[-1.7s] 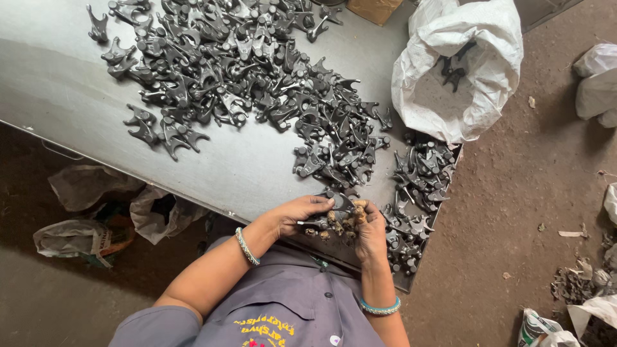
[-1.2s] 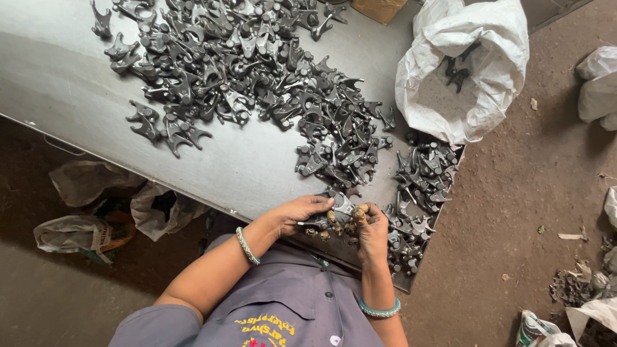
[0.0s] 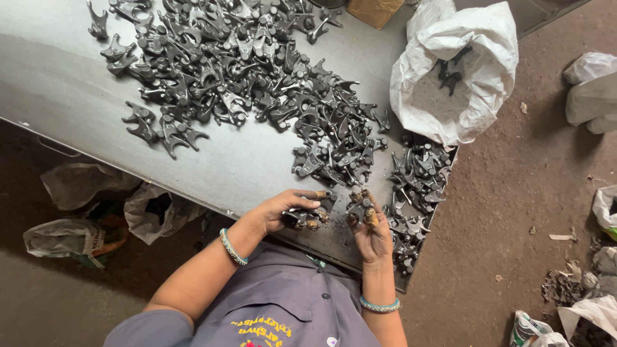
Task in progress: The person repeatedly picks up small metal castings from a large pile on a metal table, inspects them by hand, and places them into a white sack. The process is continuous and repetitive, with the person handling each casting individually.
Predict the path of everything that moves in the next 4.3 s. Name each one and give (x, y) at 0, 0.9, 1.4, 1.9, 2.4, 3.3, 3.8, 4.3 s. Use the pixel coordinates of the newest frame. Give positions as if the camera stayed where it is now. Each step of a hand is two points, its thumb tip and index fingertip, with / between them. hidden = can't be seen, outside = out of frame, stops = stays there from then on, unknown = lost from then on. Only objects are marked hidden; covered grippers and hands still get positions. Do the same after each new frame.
bunch of metal fork castings: (307, 212) (311, 200) (443, 73) (443, 73) (443, 73) (443, 73) hidden hidden
metal fork casting: (359, 206) (327, 195) hidden hidden hidden hidden hidden hidden
metal fork casting: hidden hidden (314, 199) (325, 203) (336, 203) (338, 202) (371, 222) (416, 218)
left hand: (316, 204)/(327, 198) (324, 177)/(340, 183) (438, 66)/(439, 65) (313, 163)/(319, 156) (319, 187)/(322, 184) (331, 208)/(327, 192) (324, 201)/(319, 182) (294, 176)/(291, 139)
right hand: (372, 214)/(367, 195) (344, 202)/(348, 199) (301, 202)/(319, 184) (316, 208)/(326, 190) (350, 210)/(359, 192) (348, 210)/(358, 191) (362, 217)/(368, 212) (408, 213)/(419, 210)

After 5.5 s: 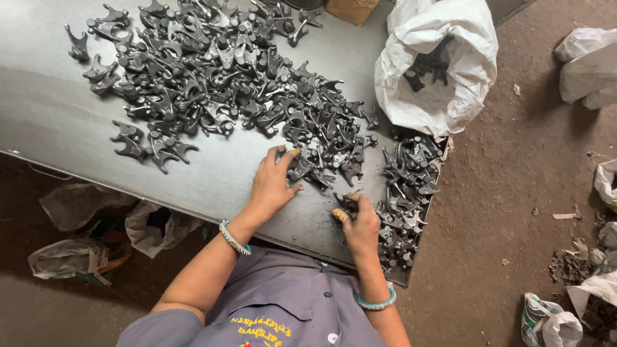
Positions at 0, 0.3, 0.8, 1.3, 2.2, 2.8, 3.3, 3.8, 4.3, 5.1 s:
metal fork casting: (346, 204) (347, 206) (335, 209) (329, 204) (280, 174) hidden hidden hidden hidden hidden
metal fork casting: hidden hidden hidden hidden (310, 174) (338, 201) (334, 206) hidden hidden hidden
metal fork casting: hidden hidden hidden hidden hidden (320, 184) (320, 184) (322, 182) (339, 194) (341, 198)
bunch of metal fork castings: hidden hidden hidden hidden hidden (308, 209) (311, 219) (291, 201) (281, 183) (295, 201)
left hand: (300, 188)/(297, 149) (315, 190)/(313, 167) (326, 198)/(326, 196) (318, 197)/(319, 195) (297, 173)/(293, 166) (328, 201)/(325, 199) (326, 197)/(331, 210) (301, 175)/(309, 186) (297, 176)/(285, 156) (307, 186)/(306, 190)
right hand: (339, 213)/(352, 199) (345, 212)/(356, 201) (349, 204)/(341, 203) (345, 201)/(338, 198) (312, 184)/(313, 169) (353, 205)/(358, 190) (353, 199)/(342, 202) (322, 194)/(334, 178) (352, 193)/(355, 183) (360, 197)/(351, 192)

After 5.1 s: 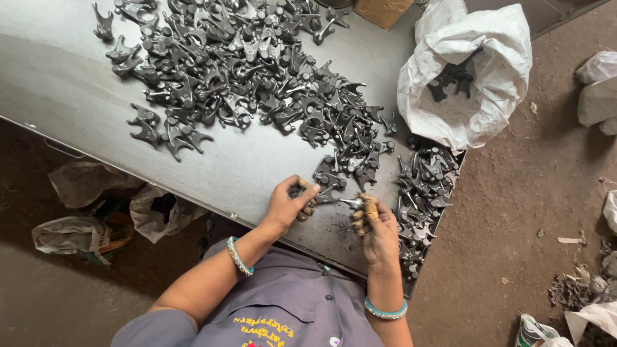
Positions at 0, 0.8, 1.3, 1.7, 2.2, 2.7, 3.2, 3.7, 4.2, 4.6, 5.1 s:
bunch of metal fork castings: (303, 200) (295, 195) (297, 197) (298, 200) (297, 198) (295, 196) (296, 198) (311, 213) (310, 210) (307, 213) (402, 137)
metal fork casting: hidden (356, 206) (374, 215) (367, 209) (441, 201) hidden hidden hidden hidden hidden hidden
metal fork casting: hidden (328, 206) (328, 206) (328, 206) (328, 206) (328, 203) (348, 206) (352, 207) (347, 207) (320, 208) hidden
left hand: (316, 187)/(315, 191) (295, 170)/(305, 184) (298, 173)/(307, 187) (300, 176)/(309, 189) (295, 175)/(305, 187) (293, 170)/(306, 182) (296, 171)/(306, 183) (317, 188)/(329, 201) (315, 184)/(325, 197) (309, 184)/(322, 197) (397, 102)/(414, 117)
right hand: (368, 203)/(360, 197) (349, 214)/(368, 196) (363, 215)/(378, 206) (383, 213)/(380, 204) (431, 197)/(444, 191) (323, 215)/(333, 195) (351, 211)/(359, 198) (365, 208)/(363, 192) (361, 208)/(351, 204) (330, 215)/(332, 207) (311, 209)/(322, 194)

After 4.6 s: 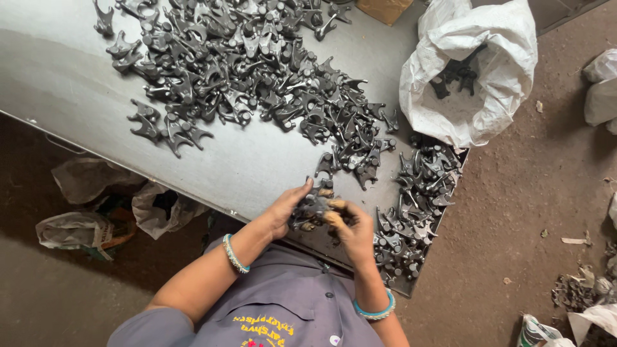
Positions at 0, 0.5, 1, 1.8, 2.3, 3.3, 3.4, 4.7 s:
bunch of metal fork castings: (307, 210) (403, 134) (465, 96) stops
metal fork casting: hidden hidden (328, 202) (345, 209) (337, 205) (320, 197) (319, 197) hidden
metal fork casting: hidden hidden hidden (343, 178) (343, 178) (359, 197) (349, 204) hidden
left hand: (309, 181)/(323, 194) (399, 99)/(416, 115) (338, 151)/(347, 135) (337, 205)/(336, 196) (326, 189)/(328, 197) (334, 186)/(331, 191) (329, 182)/(330, 193) (314, 174)/(321, 183)
right hand: (330, 213)/(332, 205) (311, 207)/(322, 192) (321, 205)/(330, 193) (360, 216)/(371, 196) (340, 218)/(344, 203) (369, 204)/(369, 195) (363, 204)/(359, 196) (342, 187)/(361, 168)

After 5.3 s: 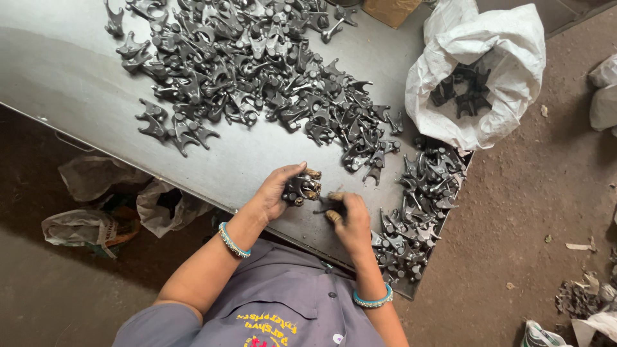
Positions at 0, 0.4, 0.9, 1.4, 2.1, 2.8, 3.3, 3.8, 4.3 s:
bunch of metal fork castings: (301, 188) (317, 194) (433, 99) (460, 95) (460, 95) hidden hidden hidden hidden
metal fork casting: (330, 205) (356, 197) (453, 141) hidden hidden hidden hidden hidden hidden
metal fork casting: hidden hidden hidden (362, 182) (352, 208) (318, 209) hidden hidden hidden
metal fork casting: hidden hidden hidden hidden hidden (366, 185) (345, 198) (334, 199) hidden
bunch of metal fork castings: hidden hidden hidden hidden hidden hidden (311, 201) (307, 203) (294, 197)
left hand: (303, 164)/(310, 172) (319, 168)/(327, 178) (441, 111)/(430, 99) (379, 160)/(386, 152) (326, 186)/(331, 178) (325, 188)/(330, 197) (326, 201)/(331, 189) (318, 193)/(317, 196) (303, 176)/(307, 186)
right hand: (329, 212)/(335, 196) (369, 200)/(365, 193) (432, 129)/(447, 125) (350, 191)/(372, 175) (359, 215)/(363, 202) (361, 193)/(374, 178) (359, 214)/(370, 204) (348, 212)/(352, 200) (341, 213)/(353, 201)

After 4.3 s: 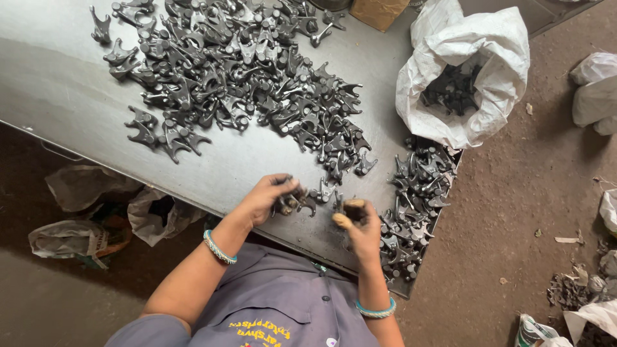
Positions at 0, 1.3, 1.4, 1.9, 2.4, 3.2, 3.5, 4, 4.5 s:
bunch of metal fork castings: (288, 200) (295, 208) (299, 210) (311, 214) (306, 215) (451, 93) stops
metal fork casting: (344, 207) (345, 207) (346, 207) (344, 211) (406, 214) hidden hidden hidden hidden
metal fork casting: hidden hidden hidden hidden hidden (370, 195) (354, 185) (352, 215) (341, 212)
left hand: (297, 179)/(301, 189) (305, 206)/(310, 193) (309, 208)/(316, 194) (322, 200)/(328, 199) (317, 195)/(323, 203) (392, 147)/(392, 136) (352, 152)/(359, 147) (342, 192)/(352, 178) (330, 204)/(331, 201)
right hand: (336, 214)/(347, 202) (348, 209)/(356, 201) (361, 208)/(361, 203) (363, 209)/(354, 207) (421, 214)/(416, 209) (358, 195)/(370, 183) (343, 188)/(359, 174) (351, 220)/(359, 211) (359, 212)/(354, 201)

